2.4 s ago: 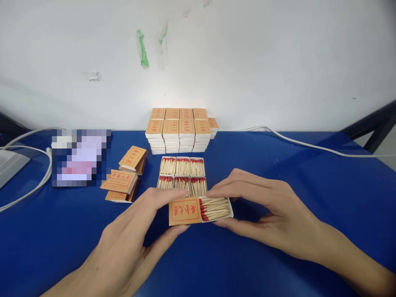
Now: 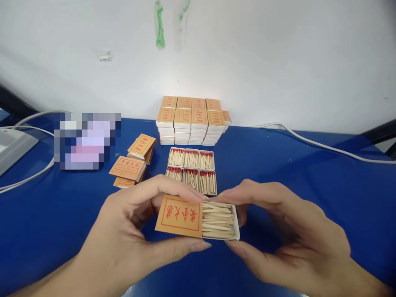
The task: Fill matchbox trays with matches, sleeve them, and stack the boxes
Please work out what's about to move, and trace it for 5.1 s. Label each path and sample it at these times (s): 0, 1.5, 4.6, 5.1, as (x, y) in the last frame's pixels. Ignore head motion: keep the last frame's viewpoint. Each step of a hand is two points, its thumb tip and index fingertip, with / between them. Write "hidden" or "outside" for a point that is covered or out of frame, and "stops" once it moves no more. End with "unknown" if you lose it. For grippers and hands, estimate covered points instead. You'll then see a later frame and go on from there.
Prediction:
orange matchbox sleeve: (180, 216) (194, 196) (188, 197) (198, 218)
white tray of matches: (220, 221) (207, 244) (199, 234) (202, 268)
left hand: (207, 246)/(202, 206) (205, 197)/(211, 180) (203, 205)/(204, 171) (207, 236)/(204, 184)
right hand: (226, 235)/(222, 200) (214, 270)/(224, 253) unknown

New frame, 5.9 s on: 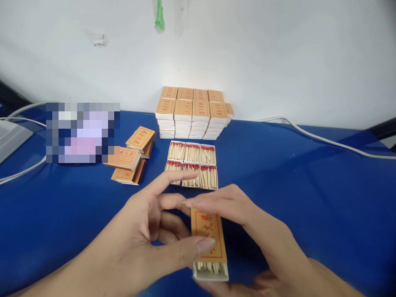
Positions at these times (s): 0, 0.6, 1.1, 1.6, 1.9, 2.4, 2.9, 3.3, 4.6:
orange matchbox sleeve: (208, 234) (212, 224) (214, 216) (214, 209) (210, 204) (245, 103) (230, 100) stops
left hand: (220, 244)/(202, 178) (217, 247)/(205, 180) (221, 242)/(219, 189) (216, 237)/(214, 188) (210, 224)/(213, 176) (198, 220)/(208, 191) (156, 193)/(123, 139) (144, 152)/(98, 89) unknown
right hand: (200, 267)/(188, 210) (200, 248)/(202, 197) (205, 249)/(233, 177) (212, 238)/(234, 169) (212, 221)/(223, 176) (238, 114)/(244, 103) (228, 111)/(234, 105) (233, 112)/(247, 93) (232, 171)/(226, 162)

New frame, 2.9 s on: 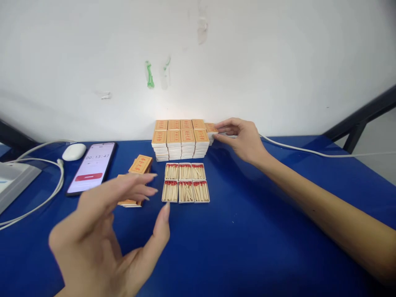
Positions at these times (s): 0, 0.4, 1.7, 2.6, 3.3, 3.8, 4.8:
orange matchbox sleeve: (128, 184) (128, 184) hidden (184, 252) (185, 228) (183, 229) (186, 227)
white tray of matches: (201, 191) (201, 191) (201, 191) (203, 192) (211, 193) stops
left hand: (160, 210)/(136, 174) (148, 178)/(112, 137) unknown
right hand: (211, 135)/(215, 130) (214, 136)/(222, 121) (220, 184)/(214, 177) (210, 201)/(207, 204) (207, 204)/(216, 187) (216, 197)/(214, 185) (217, 199)/(211, 186)

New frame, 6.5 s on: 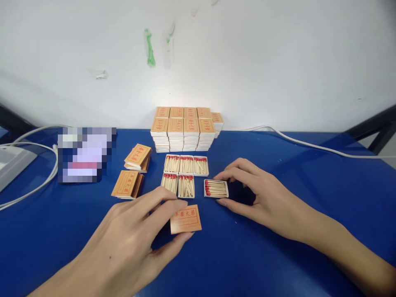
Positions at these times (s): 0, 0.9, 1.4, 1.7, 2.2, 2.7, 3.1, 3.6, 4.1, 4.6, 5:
orange matchbox sleeve: (186, 219) (185, 218) (184, 214) (186, 216) (187, 215) (191, 222) (188, 209) (194, 206) (202, 221) (207, 233) (206, 228)
white tray of matches: (216, 189) (216, 189) (216, 198) (214, 210) (215, 215) (216, 221) (218, 219) (202, 241) (208, 256) (210, 257) hidden
left hand: (184, 221)/(191, 211) (184, 220)/(190, 204) (183, 218)/(191, 206) (186, 220)/(195, 205) (182, 220)/(195, 206) (186, 229)/(200, 205) (200, 219)/(189, 188) (190, 206)/(186, 188) (202, 215)/(194, 189) (206, 226)/(196, 193) (209, 218)/(203, 189)
right hand: (221, 197)/(214, 184) (220, 197)/(214, 187) (222, 206)/(216, 193) (221, 219)/(214, 206) (221, 223)/(211, 211) (219, 232)/(213, 213) (214, 231)/(216, 201) (206, 266)/(205, 208) (202, 286)/(198, 204) (203, 263)/(202, 210) (206, 245)/(205, 205)

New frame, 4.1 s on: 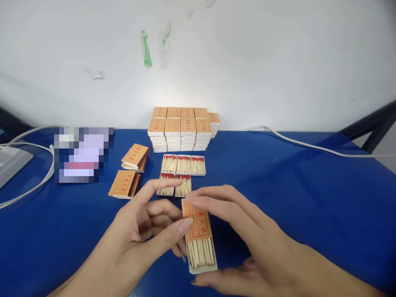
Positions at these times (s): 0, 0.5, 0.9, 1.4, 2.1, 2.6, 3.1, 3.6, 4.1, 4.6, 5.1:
orange matchbox sleeve: (197, 219) (202, 231) (200, 227) (199, 225) (203, 222) (204, 219) (208, 226) (210, 230) (205, 226) (199, 229) (197, 229)
white tray of matches: (202, 253) (204, 255) hidden hidden hidden hidden (226, 219) (232, 222) (232, 234) (204, 255) hidden
left hand: (196, 214)/(190, 188) (201, 225)/(192, 193) (203, 217)/(199, 189) (200, 228)/(200, 199) (191, 243)/(201, 204) (182, 243)/(200, 206) (172, 227)/(203, 226) (182, 228)/(199, 225) (198, 243)/(199, 193) (189, 213)/(201, 199) (195, 220)/(192, 181)
right hand: (196, 283)/(193, 203) (197, 261)/(197, 209) (201, 243)/(199, 204) (204, 241)/(203, 204) (207, 241)/(207, 198) (206, 258)/(209, 200) (201, 243)/(210, 198) (200, 254)/(211, 209) (205, 252)/(215, 210) (198, 252)/(212, 216) (204, 240)/(192, 206)

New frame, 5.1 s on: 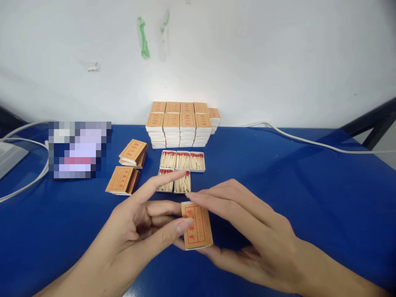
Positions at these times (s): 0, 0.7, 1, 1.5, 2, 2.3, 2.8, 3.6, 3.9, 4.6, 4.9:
orange matchbox sleeve: (197, 225) (198, 218) (200, 217) (230, 152) (216, 142) (212, 139) stops
orange matchbox sleeve: (132, 151) (132, 151) (132, 151) (132, 151) (132, 151) (132, 151) (132, 151) (183, 191) (197, 239) (175, 195) (176, 196)
white tray of matches: (197, 162) (197, 162) (197, 162) (197, 162) (197, 162) (197, 162) (197, 162) (210, 170) (213, 170) (208, 194) (209, 197)
left hand: (194, 216)/(191, 176) (196, 222)/(188, 183) (204, 248)/(207, 192) (179, 229)/(184, 185) (138, 189)/(132, 178) (127, 152)/(89, 111) (139, 156)/(120, 140) (164, 198)/(175, 178) (181, 240)/(207, 228) (174, 204)/(169, 175) (174, 206)/(177, 177)
right hand: (203, 236)/(191, 201) (203, 230)/(197, 197) (206, 232)/(201, 194) (231, 164)/(232, 145) (218, 148)/(217, 141) (212, 145)/(218, 126) (215, 149)/(222, 134) (230, 171)/(222, 172) (210, 178)/(214, 161) (207, 208)/(206, 186) (207, 207)/(205, 189)

